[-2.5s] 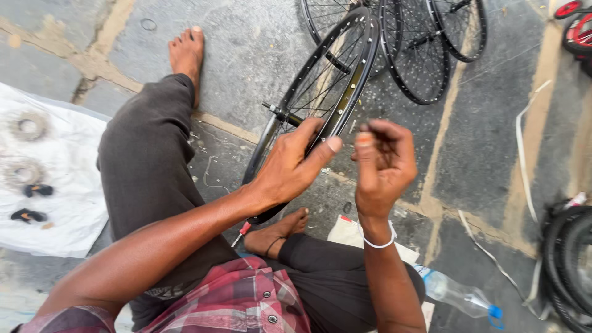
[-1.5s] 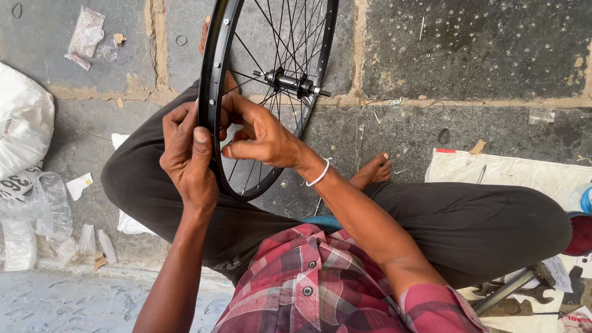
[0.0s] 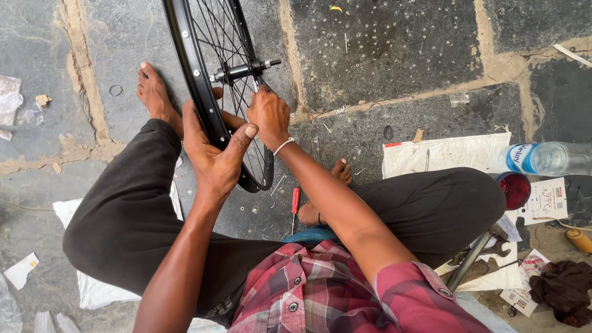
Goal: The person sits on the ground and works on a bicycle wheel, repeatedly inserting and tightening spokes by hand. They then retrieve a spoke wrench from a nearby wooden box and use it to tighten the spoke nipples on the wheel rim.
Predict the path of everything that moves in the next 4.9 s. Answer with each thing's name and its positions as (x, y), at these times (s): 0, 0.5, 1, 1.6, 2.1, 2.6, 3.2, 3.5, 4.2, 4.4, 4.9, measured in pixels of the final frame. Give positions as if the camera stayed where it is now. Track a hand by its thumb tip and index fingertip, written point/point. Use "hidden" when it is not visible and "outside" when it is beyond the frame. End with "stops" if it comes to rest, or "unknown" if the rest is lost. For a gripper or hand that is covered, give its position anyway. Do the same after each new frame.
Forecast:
black spoked bicycle wheel: (225, 74) (228, 77) (225, 72) (216, 59) (215, 47) (191, 78) (187, 83) (208, 67) (239, 95) (243, 96) (247, 110)
left hand: (254, 124)/(219, 96) (253, 122)/(221, 91) (253, 109)/(225, 92) (249, 120)/(228, 112) (256, 117)/(230, 105) (254, 110)/(231, 104) (250, 113)/(233, 98) (211, 100)/(200, 81) (186, 124)/(187, 103) (193, 124)/(192, 103) (208, 107)/(218, 90)
right hand: (253, 95)/(259, 97) (267, 102)/(269, 99) (250, 92)/(247, 76) (353, 108)/(354, 103) (345, 95)/(352, 92) (223, 99)/(210, 80) (236, 106)/(208, 84) (250, 99)/(242, 99) (208, 142)/(196, 133) (207, 137)/(194, 138) (250, 118)/(248, 134)

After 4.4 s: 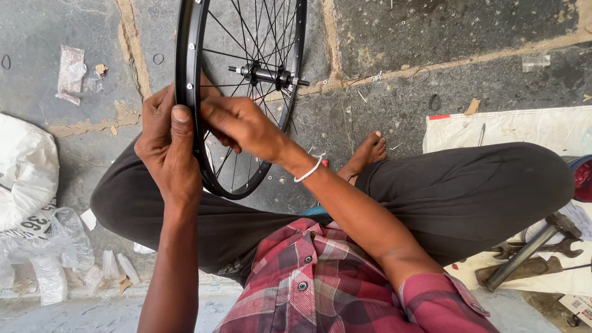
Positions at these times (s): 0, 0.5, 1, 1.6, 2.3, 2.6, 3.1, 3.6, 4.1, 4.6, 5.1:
black spoked bicycle wheel: (243, 76) (250, 91) (253, 104) (252, 104) (242, 91) (221, 82) (217, 69) (216, 14) (206, 38) (192, 69) (210, 62)
left hand: (183, 110)/(185, 85) (201, 90)/(215, 69) (237, 108)/(240, 76) (220, 116)/(229, 91) (180, 84)/(185, 61) (227, 146)/(174, 111) (245, 104)/(221, 77) (255, 91)/(229, 79) (263, 82)/(239, 60) (263, 95)/(236, 68) (192, 104)/(182, 69)
right hand: (206, 122)/(193, 122) (256, 99)/(256, 117) (273, 104)/(265, 115) (279, 101)/(274, 111) (275, 84)/(268, 82) (258, 101)/(248, 83) (324, 40)/(325, 31) (379, 82)/(388, 83) outside (222, 79)/(193, 51) (235, 96)/(218, 87)

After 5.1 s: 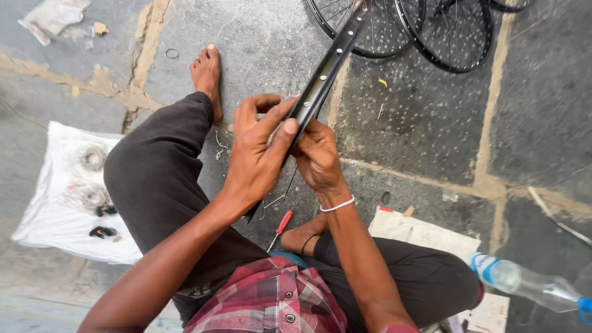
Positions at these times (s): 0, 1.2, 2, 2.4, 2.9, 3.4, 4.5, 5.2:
black spoked bicycle wheel: (308, 102) (311, 121) (310, 119) (330, 107) (316, 107) (330, 110) (344, 83) (325, 95)
left hand: (292, 125)/(295, 97) (255, 135)/(259, 114) (284, 133)/(276, 150) (335, 153)/(317, 131) (332, 161)/(313, 142) (333, 159)/(333, 130) (345, 141)/(334, 124) (353, 141)/(341, 125)
right hand: (302, 132)/(288, 118) (267, 156)/(257, 137) (314, 155)/(315, 151) (322, 141)/(327, 131) (312, 135)/(314, 143) (337, 154)/(331, 137) (367, 175)/(373, 173) (343, 126)/(343, 101)

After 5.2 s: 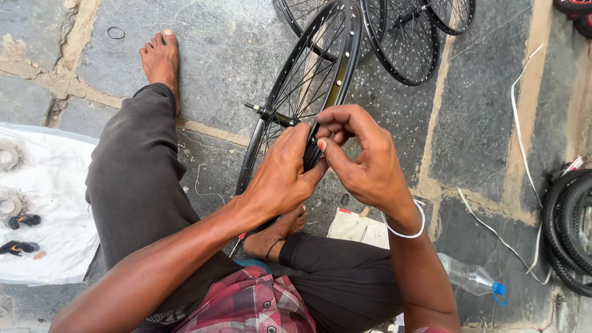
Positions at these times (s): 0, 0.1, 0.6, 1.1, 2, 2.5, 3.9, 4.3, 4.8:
black spoked bicycle wheel: (301, 109) (299, 109) (306, 113) (312, 126) (312, 116) (307, 115) (298, 114) (299, 115) (302, 128)
left hand: (327, 157)/(315, 140) (326, 159)/(315, 139) (312, 134)/(304, 132) (313, 134)/(313, 106) (303, 167)/(296, 121) (314, 155)/(293, 140) (323, 163)/(319, 141) (324, 160)/(318, 146) (294, 145)/(291, 122)
right hand: (321, 143)/(322, 118) (320, 143)/(320, 118) (328, 136)/(322, 128) (308, 143)/(298, 120) (338, 117)/(339, 107) (330, 174)/(334, 172) (324, 152)/(324, 122) (319, 151)/(321, 121) (290, 142)/(270, 135)

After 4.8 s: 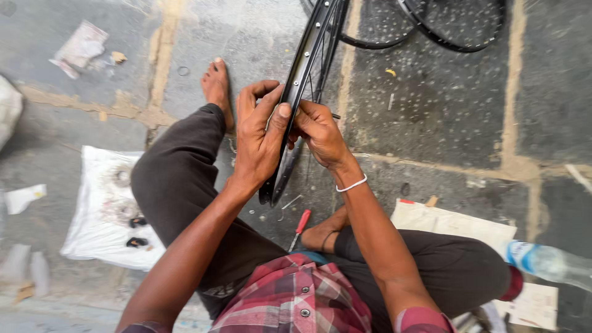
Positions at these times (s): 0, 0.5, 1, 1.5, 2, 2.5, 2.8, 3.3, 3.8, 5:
black spoked bicycle wheel: (303, 93) (314, 100) (314, 102) (312, 105) (316, 101) (323, 88) (316, 85) (311, 79) (311, 85) (327, 83)
left hand: (288, 108)/(287, 87) (259, 117)/(265, 97) (259, 119)/(264, 99) (259, 117)/(264, 99) (259, 127)/(254, 104) (330, 123)/(311, 105) (333, 128)/(310, 109) (329, 119)/(308, 104) (328, 129)/(307, 89) (331, 120)/(315, 103)
right hand: (297, 110)/(281, 107) (265, 116)/(253, 120) (273, 130)/(263, 113) (272, 111)/(258, 122) (286, 138)/(282, 118) (317, 125)/(311, 119) (322, 108)/(333, 109) (331, 124)/(333, 114) (317, 125)/(321, 125) (329, 107)/(332, 93)

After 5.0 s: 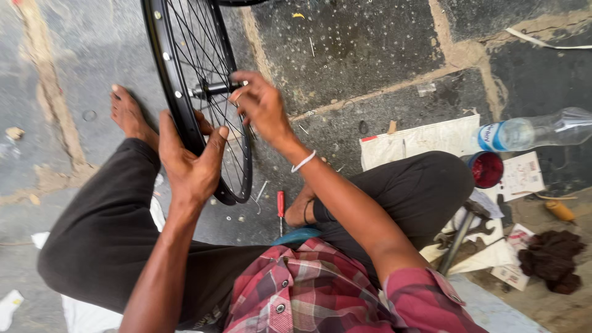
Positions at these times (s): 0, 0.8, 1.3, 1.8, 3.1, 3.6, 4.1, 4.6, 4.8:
black spoked bicycle wheel: (202, 90) (199, 73) (203, 76) (205, 77) (158, 92) (160, 98) (162, 96) (193, 98) (201, 106)
left hand: (229, 125)/(202, 116) (233, 136)/(209, 141) (237, 142)/(214, 145) (239, 143)/(219, 145) (219, 107)/(201, 100) (223, 108)/(203, 101) (224, 108)/(207, 100) (177, 115)/(167, 91) (160, 132)/(159, 107)
right hand: (242, 99)/(239, 83) (340, 122)/(339, 113) (339, 117)/(341, 111) (336, 112)/(337, 109) (186, 105)/(163, 77) (188, 105)/(168, 80) (193, 107)/(169, 78) (217, 116)/(205, 114) (200, 134)/(179, 130)

